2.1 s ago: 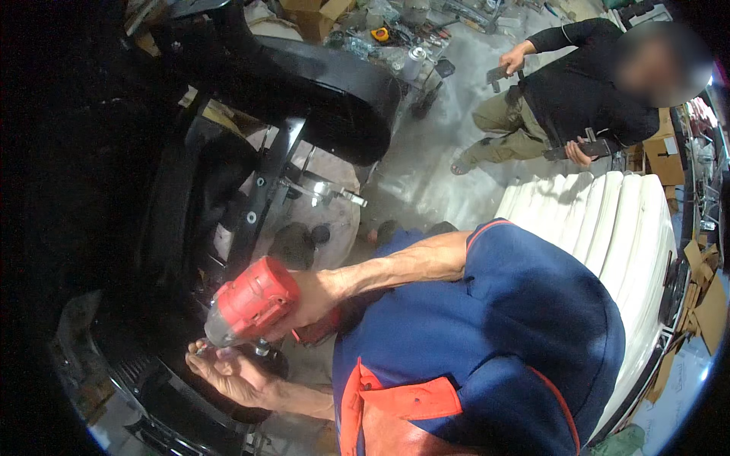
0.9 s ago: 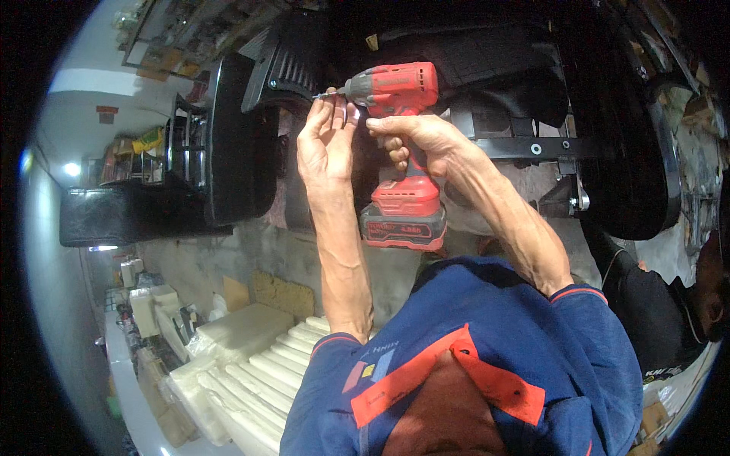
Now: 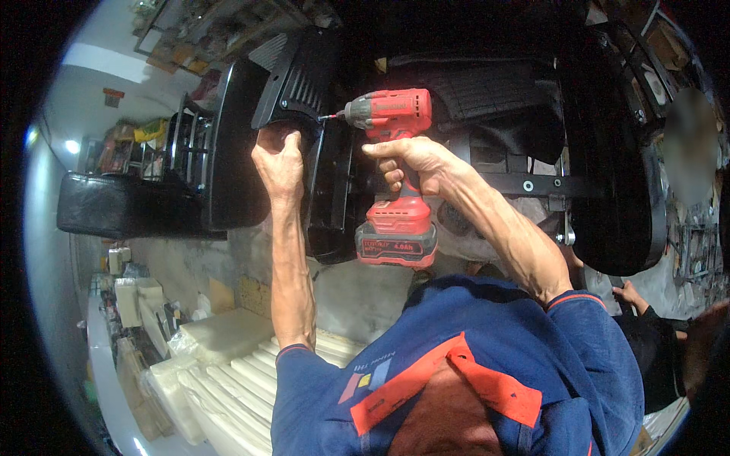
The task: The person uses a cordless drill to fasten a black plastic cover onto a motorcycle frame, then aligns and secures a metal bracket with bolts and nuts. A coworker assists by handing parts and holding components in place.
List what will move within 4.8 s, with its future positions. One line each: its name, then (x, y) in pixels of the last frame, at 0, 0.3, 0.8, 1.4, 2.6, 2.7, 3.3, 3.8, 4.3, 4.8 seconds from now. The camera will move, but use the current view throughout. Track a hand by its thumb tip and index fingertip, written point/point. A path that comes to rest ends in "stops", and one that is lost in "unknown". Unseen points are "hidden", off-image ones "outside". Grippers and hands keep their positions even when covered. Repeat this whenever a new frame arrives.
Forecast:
red cordless drill: (396, 160) (393, 164) (391, 148) (392, 297) outside outside outside outside outside outside
left hand: (297, 134)/(290, 122) (295, 133)/(288, 122) (284, 100)/(284, 93) (324, 154)/(326, 133) (345, 134)/(336, 112) (344, 133)/(337, 111) (349, 129)/(341, 110) (343, 134)/(335, 115) (411, 297)/(412, 287) (412, 254)/(406, 236)
right hand: (366, 149)/(378, 149) (361, 149)/(378, 151) (368, 167)/(385, 177) (375, 318)/(382, 307) outside outside outside outside outside (450, 181)/(470, 167)

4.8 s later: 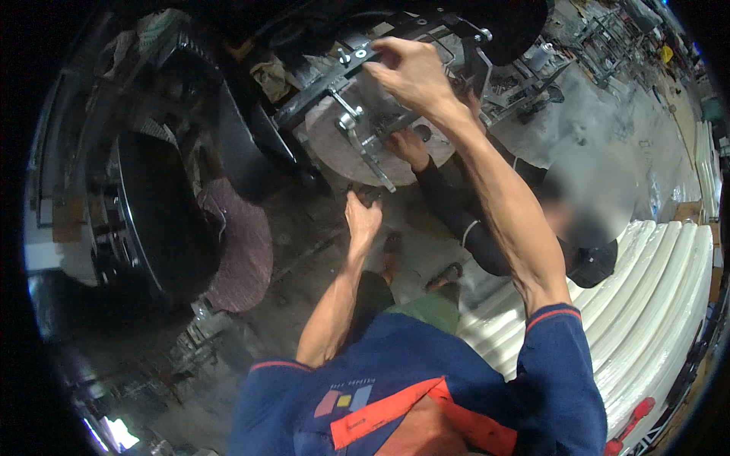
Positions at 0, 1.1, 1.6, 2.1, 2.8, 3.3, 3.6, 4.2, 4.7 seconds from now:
curved silver metal bracket: (358, 139) (366, 153) (365, 158) (364, 157) (372, 148) (381, 145) (381, 141) (374, 148) (373, 153)
left hand: (376, 200)/(359, 191) (377, 174)/(362, 150) (379, 178)/(362, 157) (377, 170)/(358, 149) (379, 176)/(361, 144) (381, 168)/(361, 140) (386, 168)/(364, 138) (379, 175)/(359, 142) (373, 177)/(357, 144)
right hand: (367, 65)/(376, 49) (378, 142)/(379, 138) (384, 152)/(387, 147) (375, 153)/(378, 148) (441, 155)/(445, 154) (423, 122)/(424, 119) (420, 113)/(425, 111) (383, 163)/(389, 160) (381, 160)/(387, 163)

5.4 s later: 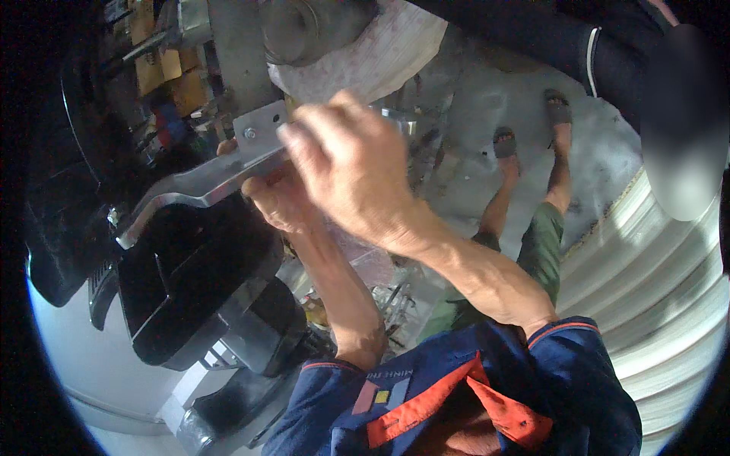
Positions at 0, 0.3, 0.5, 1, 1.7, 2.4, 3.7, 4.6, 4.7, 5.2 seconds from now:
curved silver metal bracket: (234, 171) (253, 155) (248, 155) (246, 151) (221, 171) (237, 160) (237, 164) (255, 183) (249, 186) (240, 192)
flat dark metal bar: (242, 55) (242, 55) (242, 55) (242, 55) (242, 55) (236, 42) (241, 5) stops
left hand: (241, 193)/(232, 144) (231, 202)/(218, 145) (226, 199)/(212, 141) (226, 191)/(205, 136) (229, 197)/(232, 136) (230, 193)/(221, 145) (259, 174)/(257, 136) (260, 188)/(259, 157) (259, 187)/(262, 154) (256, 194)/(264, 154)
right hand: (287, 139)/(306, 125) (381, 136)/(393, 109) (380, 133)/(385, 111) (377, 125)/(389, 103) (260, 116)/(259, 86) (219, 84)/(254, 75) (260, 151)/(263, 138) (316, 111)/(320, 92) (288, 130)/(290, 114) (251, 156)/(258, 137)

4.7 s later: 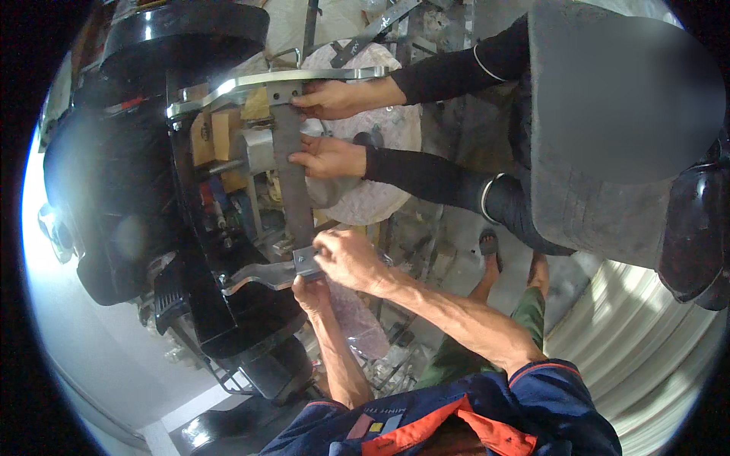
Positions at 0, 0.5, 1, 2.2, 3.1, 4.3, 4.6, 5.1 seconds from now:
curved silver metal bracket: (287, 272) (281, 276) (281, 276) (295, 270) (297, 270) (315, 257) stops
left hand: (297, 277)/(299, 255) (295, 281)/(300, 256) (297, 279)/(302, 256) (297, 279)/(296, 260) (297, 278)/(297, 259) (407, 225)/(408, 215) (349, 197)/(349, 186) (322, 144)/(323, 134)
right hand: (319, 257)/(320, 248) (297, 263)/(301, 253) (297, 264)/(306, 256) (287, 132)/(306, 120) (291, 128)/(304, 120) (412, 122)/(407, 111) (407, 122)/(400, 114) (340, 145)/(338, 133)

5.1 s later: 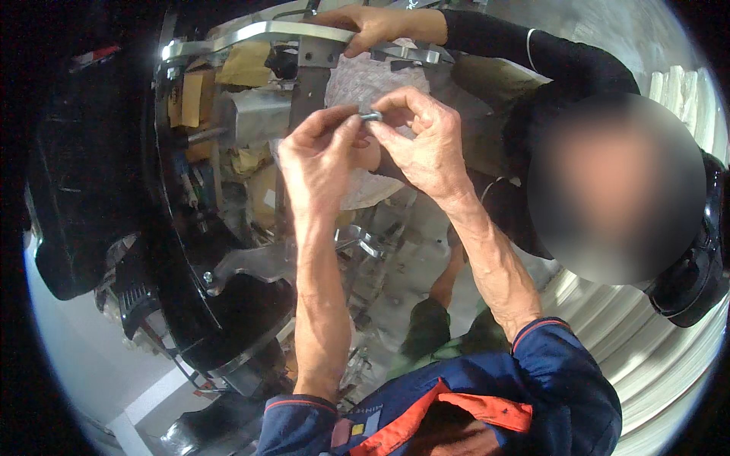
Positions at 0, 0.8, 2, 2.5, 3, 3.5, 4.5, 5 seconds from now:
curved silver metal bracket: (274, 262) (274, 262) (274, 262) (274, 262) (274, 262) (274, 262) (274, 262) (314, 250)
flat dark metal bar: (308, 97) (308, 97) (302, 146) (304, 147) (301, 153) (303, 157) (300, 152) (295, 172)
silver bolt: (370, 116) (302, 103) hidden hidden (298, 59) (301, 58) (297, 60) hidden
left hand: (354, 122)/(353, 111) (293, 119)/(295, 101) (273, 63)/(277, 54) (281, 66)/(286, 57) (294, 63)/(284, 60) (295, 62)/(287, 61) (294, 63)/(283, 58) (290, 50)/(281, 44)
right hand: (373, 127)/(373, 114) (319, 110)/(319, 104) (313, 112)/(319, 92) (349, 79)/(369, 69) (386, 55)/(381, 59) (410, 95)/(415, 91) (337, 85)/(340, 60) (335, 237)/(337, 214)

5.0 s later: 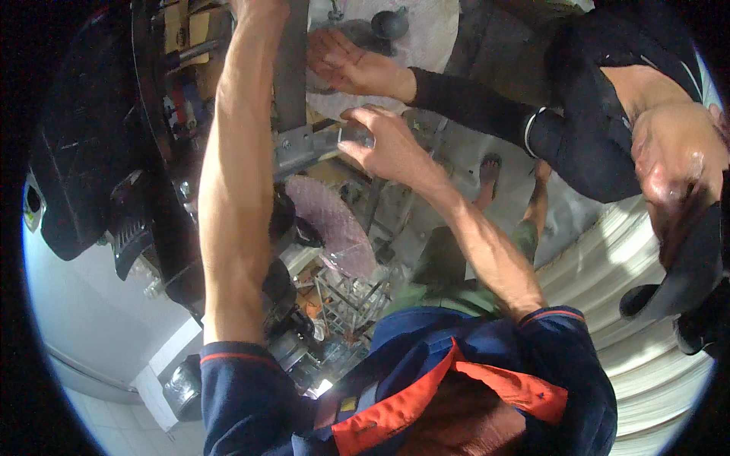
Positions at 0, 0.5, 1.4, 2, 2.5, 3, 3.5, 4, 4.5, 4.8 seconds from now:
curved silver metal bracket: (308, 146) (305, 169) (293, 161) (288, 159) (292, 157) (286, 156) (284, 158) (299, 152) stops
flat dark metal bar: (291, 63) (279, 58) (261, 31) (272, 34) (272, 28) (277, 31) (277, 47) (278, 40) (285, 36) (280, 34)
right hand: (341, 137)/(344, 110) (317, 166)/(325, 138) (321, 152)/(304, 137) (320, 152)/(306, 134) (325, 151)/(303, 125) (325, 151)/(304, 125) (330, 152)/(309, 125) (450, 208)/(451, 199) (481, 230)/(508, 221) (484, 232)/(507, 223)

